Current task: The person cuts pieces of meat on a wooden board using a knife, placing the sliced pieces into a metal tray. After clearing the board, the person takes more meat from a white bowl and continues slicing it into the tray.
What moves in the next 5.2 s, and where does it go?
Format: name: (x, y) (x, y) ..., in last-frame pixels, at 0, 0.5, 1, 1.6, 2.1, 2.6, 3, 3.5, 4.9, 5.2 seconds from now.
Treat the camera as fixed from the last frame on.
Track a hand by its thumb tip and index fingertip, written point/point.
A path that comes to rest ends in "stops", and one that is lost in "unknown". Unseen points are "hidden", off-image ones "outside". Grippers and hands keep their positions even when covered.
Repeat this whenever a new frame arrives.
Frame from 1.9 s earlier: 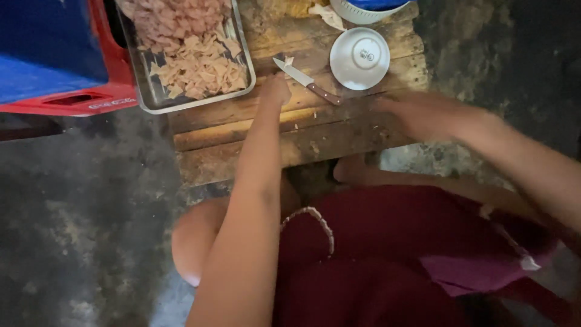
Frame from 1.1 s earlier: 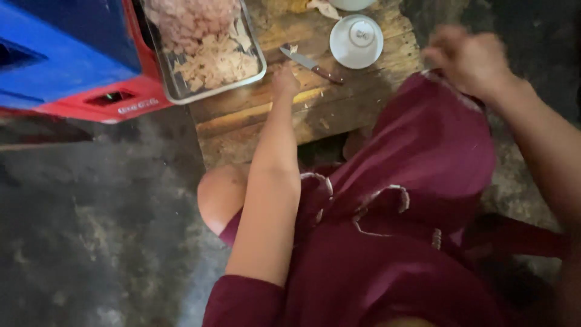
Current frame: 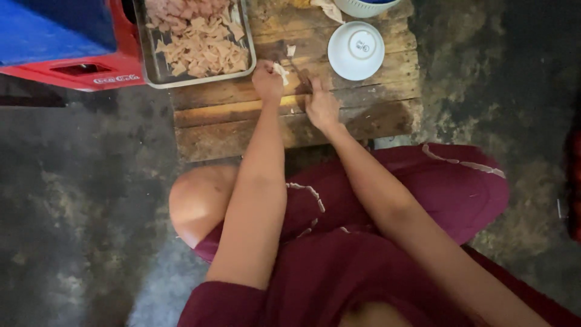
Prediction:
small knife with brown handle: (302, 77) (311, 77) (295, 71) (298, 72) (295, 73) (289, 81) (293, 77) (292, 80) (329, 63) (339, 62)
small pale piece of chicken skin: (281, 73) (291, 63) (291, 67) (292, 67) (286, 45) (286, 67) (289, 66) (287, 67) hidden hidden
left hand: (271, 69)/(271, 66) (281, 62)/(283, 57) (279, 62)/(282, 59) (284, 63)/(283, 60) (284, 50)/(283, 46) (275, 64)/(278, 63) (279, 57)/(277, 57) (277, 64)/(279, 64) (295, 97)/(293, 94) (279, 89)/(279, 84)
right hand: (309, 97)/(312, 77) (311, 91)/(316, 74) (308, 99)/(300, 73) (311, 105)/(303, 75) (304, 93)/(304, 70) (298, 106)/(295, 81) (303, 109)/(299, 86) (297, 104)/(297, 83) (325, 77)/(333, 54) (337, 75)/(342, 56)

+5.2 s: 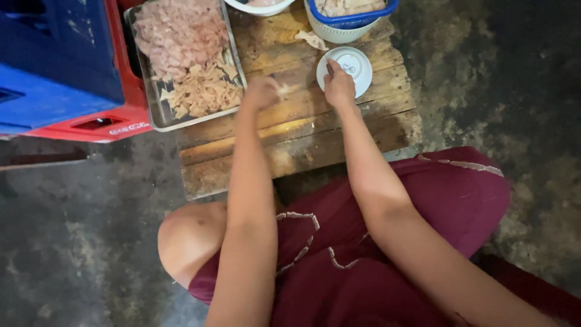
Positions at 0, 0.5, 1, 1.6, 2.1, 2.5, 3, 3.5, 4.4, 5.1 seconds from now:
small knife with brown handle: (329, 67) (303, 65) (275, 88) (274, 95) (273, 94) (268, 99) (270, 94) (282, 89) (277, 97) (282, 91)
long pale strip of chicken skin: (312, 39) (261, 83) (266, 89) (267, 88) (265, 91) (265, 89) (263, 99) (271, 89) (274, 86) (268, 93)
left hand: (277, 97)/(276, 93) (257, 77)/(255, 68) (267, 94)/(264, 91) (267, 94)/(270, 91) (262, 94)/(259, 90) (264, 94)/(259, 92) (260, 101)/(254, 93) (262, 92)/(262, 84) (262, 92)/(266, 88) (264, 91)/(261, 89)
right hand: (327, 75)/(329, 59) (304, 75)/(305, 60) (285, 120)/(281, 92) (292, 120)/(283, 97) (294, 121)/(282, 95) (290, 119)/(274, 96) (288, 118)/(280, 97) (298, 114)/(290, 93) (297, 116)/(283, 98) (293, 113)/(285, 92)

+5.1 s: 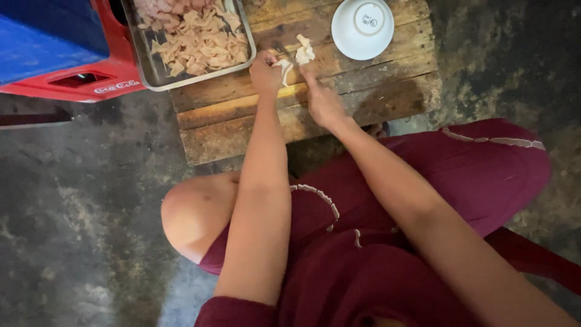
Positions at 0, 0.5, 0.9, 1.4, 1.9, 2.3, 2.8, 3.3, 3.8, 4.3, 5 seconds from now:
small knife with brown handle: (300, 66) (292, 74) (302, 58) (296, 72) (295, 73) (292, 74) (333, 47) (327, 50) (315, 48) (300, 56) (296, 11)
long pale strip of chicken skin: (285, 69) (287, 71) (286, 63) (288, 70) (285, 65) (285, 68) (308, 58) (286, 35) hidden hidden hidden
left hand: (277, 64)/(273, 60) (283, 74)/(280, 68) (278, 61)/(275, 56) (281, 69)/(284, 68) (271, 63)/(273, 59) (281, 66)/(275, 59) (307, 61)/(304, 51) (280, 41)/(278, 34) (200, 35)/(196, 28) unknown
right hand: (312, 93)/(304, 68) (312, 99)/(301, 78) (313, 90)/(308, 62) (315, 98)/(304, 73) (314, 102)/(303, 78) (309, 101)/(299, 76) (330, 73)/(340, 43) (324, 73)/(333, 41) (313, 74)/(321, 43) (298, 71)/(300, 41) (303, 70)/(308, 52)

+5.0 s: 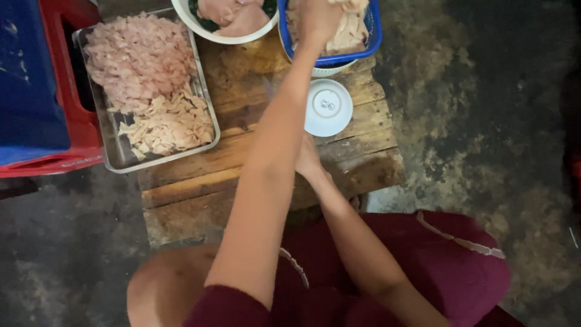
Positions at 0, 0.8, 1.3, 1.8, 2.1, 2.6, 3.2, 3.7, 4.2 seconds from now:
small knife with brown handle: (270, 91) (269, 124) (282, 122) (262, 140) (289, 129) (284, 129) (261, 142) (251, 146) (262, 155)
handful of pale chicken skin pieces: (348, 11) (247, 101) (257, 93) (253, 93) (256, 93) (253, 91) (253, 91) (253, 91) (265, 99)
left hand: (337, 11)/outside (241, 112)/(222, 99) (244, 122)/(239, 117) (260, 129)/(251, 118) (250, 130)/(245, 121) (243, 128)/(243, 127) (245, 123)/(242, 122) (246, 135)/(245, 132) (235, 104)/(236, 96)
right hand: (278, 141)/(282, 125) (276, 146)/(276, 118) (285, 139)/(285, 115) (273, 158)/(269, 135) (290, 147)/(291, 126) (286, 144)/(285, 124) (271, 161)/(270, 139) (266, 170)/(259, 148) (269, 173)/(269, 156)

